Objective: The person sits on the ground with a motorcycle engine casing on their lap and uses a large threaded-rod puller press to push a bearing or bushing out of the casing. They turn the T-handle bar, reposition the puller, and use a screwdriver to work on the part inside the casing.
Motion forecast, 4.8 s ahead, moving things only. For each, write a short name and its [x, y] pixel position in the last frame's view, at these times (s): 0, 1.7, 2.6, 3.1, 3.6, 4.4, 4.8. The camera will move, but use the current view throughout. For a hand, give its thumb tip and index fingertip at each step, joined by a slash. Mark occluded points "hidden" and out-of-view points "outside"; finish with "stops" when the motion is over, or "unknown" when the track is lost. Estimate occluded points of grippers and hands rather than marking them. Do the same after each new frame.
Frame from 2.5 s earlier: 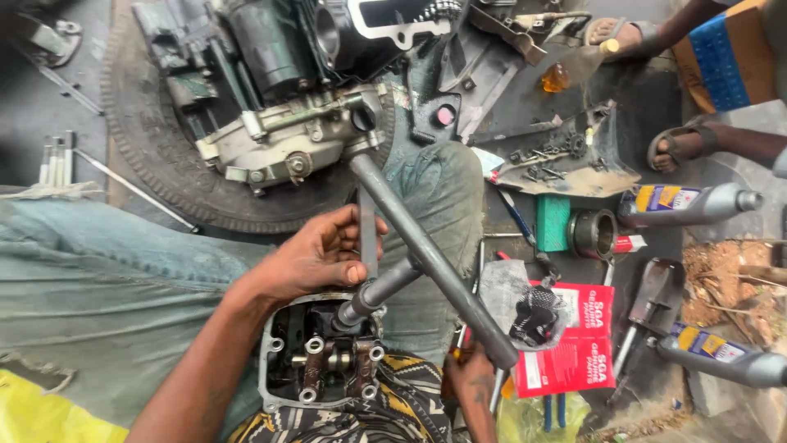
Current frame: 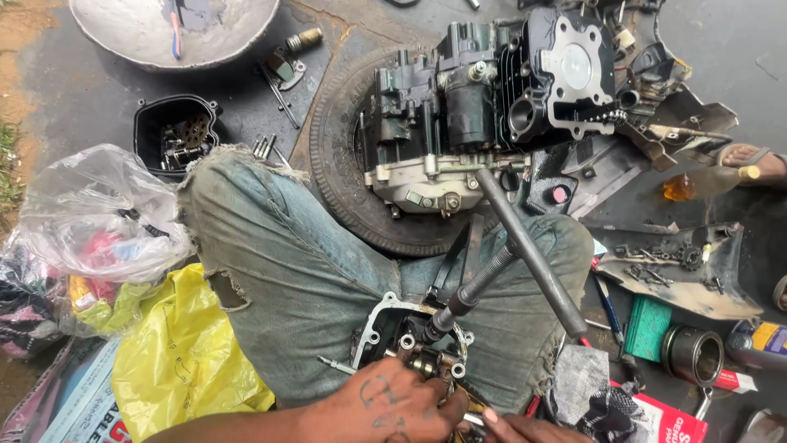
T-handle threaded C-clamp puller press: [477, 285] [477, 285] [452, 286] [501, 322] [511, 317] [495, 311] [496, 310]
small metal engine casing (cylinder head): [412, 351] [412, 345] [400, 361] stops
amber-handled screwdriver: [449, 409] [433, 397] [329, 354] [337, 280] [466, 210] [478, 218] [481, 220]
left hand: [436, 428]/[443, 398] [448, 404]/[466, 384] [358, 343]/[317, 339] [343, 274]/[379, 242] [452, 171]/[492, 217] [480, 174]/[498, 221] [487, 179]/[502, 223]

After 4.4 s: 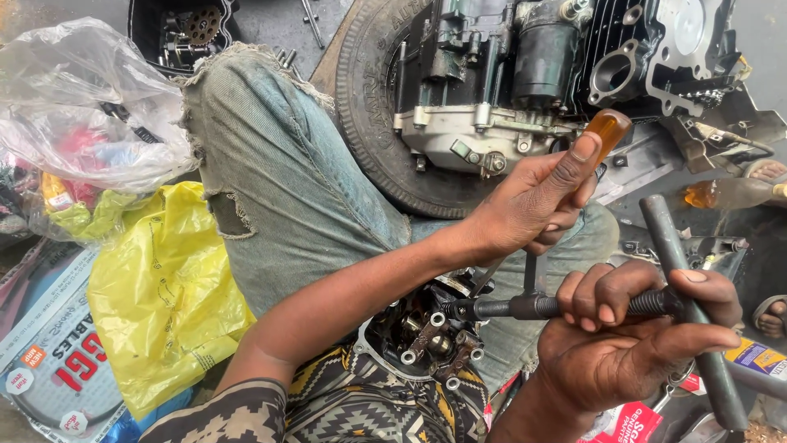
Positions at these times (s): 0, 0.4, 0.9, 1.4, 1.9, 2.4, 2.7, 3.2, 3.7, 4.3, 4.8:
T-handle threaded C-clamp puller press: [553, 306] [555, 306] [562, 308] [555, 305] [569, 330] stops
small metal engine casing (cylinder head): [422, 335] [422, 335] [422, 335] [422, 335] [422, 335] [422, 335] [422, 335] [422, 335] [422, 335] [449, 333] [434, 332]
amber-handled screwdriver: [551, 197] [554, 199] [554, 197] [563, 200] [559, 209] [552, 211] [540, 230] [543, 266] [562, 241] [593, 226] [710, 306]
left hand: [577, 145]/[569, 203] [585, 154]/[572, 205] [587, 148]/[570, 202] [603, 166]/[567, 220] [600, 170]/[563, 227] [601, 191]/[564, 241] [598, 221]/[605, 226] [575, 268]/[577, 290] [587, 241]/[575, 249] [482, 379]/[525, 273] [464, 375]/[520, 302]
right hand: [728, 346]/[672, 283] [724, 339]/[671, 283] [729, 343]/[678, 287] [720, 342]/[675, 281] outside [606, 101]/[581, 169] [579, 155]/[543, 212] [590, 254]/[563, 282] [599, 214]/[552, 186] [610, 107]/[572, 101] [780, 339]/[774, 317]

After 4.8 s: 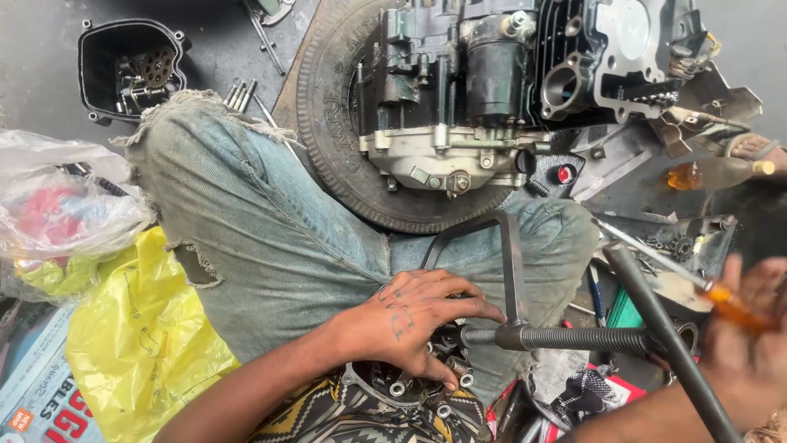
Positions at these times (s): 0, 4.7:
T-handle threaded C-clamp puller press: [547, 338] [558, 359]
small metal engine casing (cylinder head): [411, 357] [434, 348]
left hand: [447, 397]/[497, 315] [636, 397]/[687, 414]

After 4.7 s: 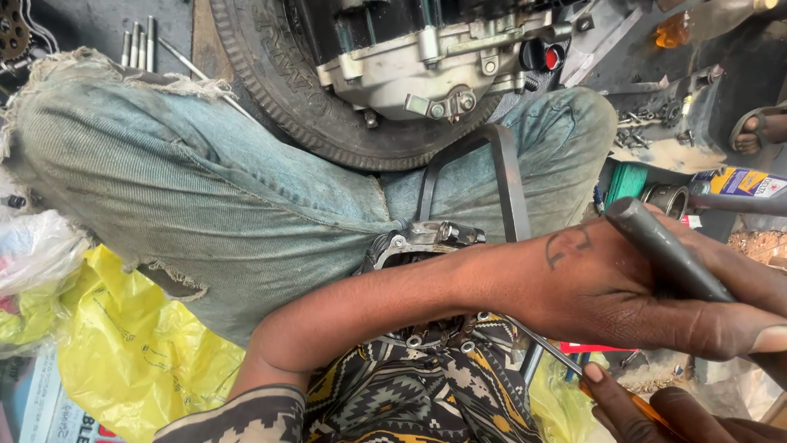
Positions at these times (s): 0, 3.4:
T-handle threaded C-clamp puller press: [578, 289] [589, 328]
left hand: [687, 323]/[739, 326] [737, 394]/[767, 367]

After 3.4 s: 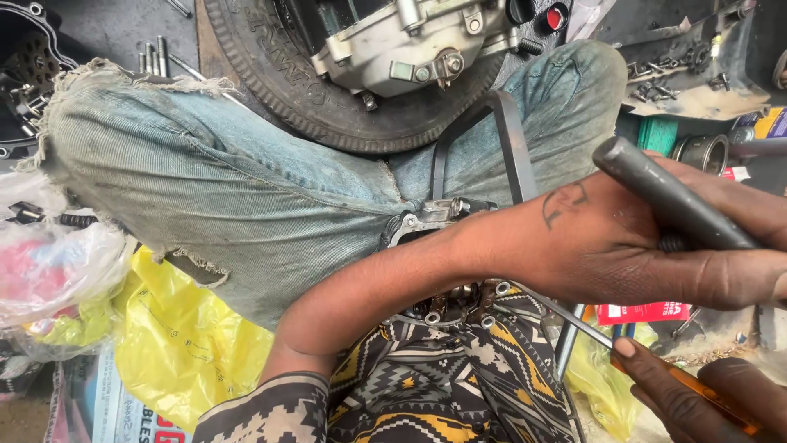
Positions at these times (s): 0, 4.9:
T-handle threaded C-clamp puller press: [578, 252] [548, 205]
small metal engine casing (cylinder head): [445, 267] [444, 247]
amber-handled screwdriver: [621, 352] [601, 326]
left hand: [726, 287]/[768, 263] [489, 320]/[515, 197]
right hand: [652, 396]/[632, 351] [602, 342]/[607, 314]

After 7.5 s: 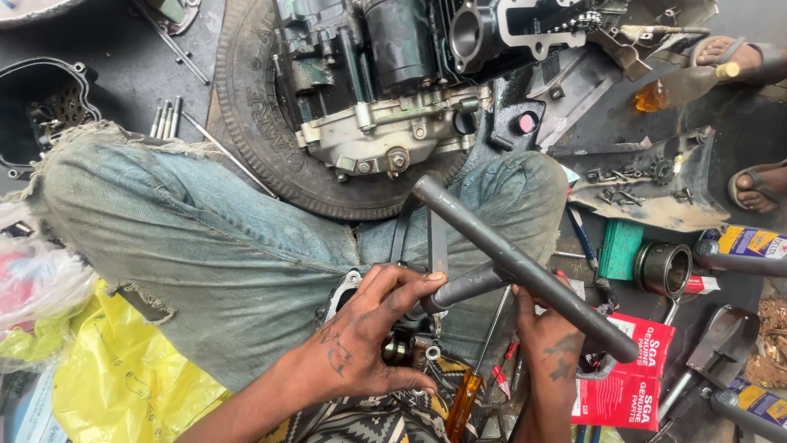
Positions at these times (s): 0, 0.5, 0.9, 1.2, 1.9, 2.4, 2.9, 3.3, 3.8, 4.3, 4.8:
T-handle threaded C-clamp puller press: [465, 287] [455, 283] [454, 289] [444, 288] [463, 284] [443, 282] [437, 280] stops
small metal engine casing (cylinder head): [384, 326] [378, 331] [365, 352] [361, 352] [361, 352] [348, 360] [359, 379] [355, 371] [351, 359] [349, 349] [353, 349]
left hand: [430, 398]/[441, 273] [414, 408]/[442, 265] [438, 388]/[440, 287] [456, 360]/[505, 193] [480, 343]/[512, 242] [392, 368]/[419, 250] [395, 386]/[399, 311] [380, 391]/[387, 312] [370, 392]/[395, 308] [372, 385]/[394, 301] [376, 372]/[383, 299]
right hand: [517, 287]/[533, 279] [527, 284]/[532, 277] [546, 299]/[550, 291] [549, 314]/[545, 300] [488, 322]/[492, 305] [457, 325]/[456, 311] [463, 317]/[462, 304] [448, 332]/[450, 319] [410, 335]/[415, 329] [407, 325]/[414, 317] [466, 338]/[467, 334]

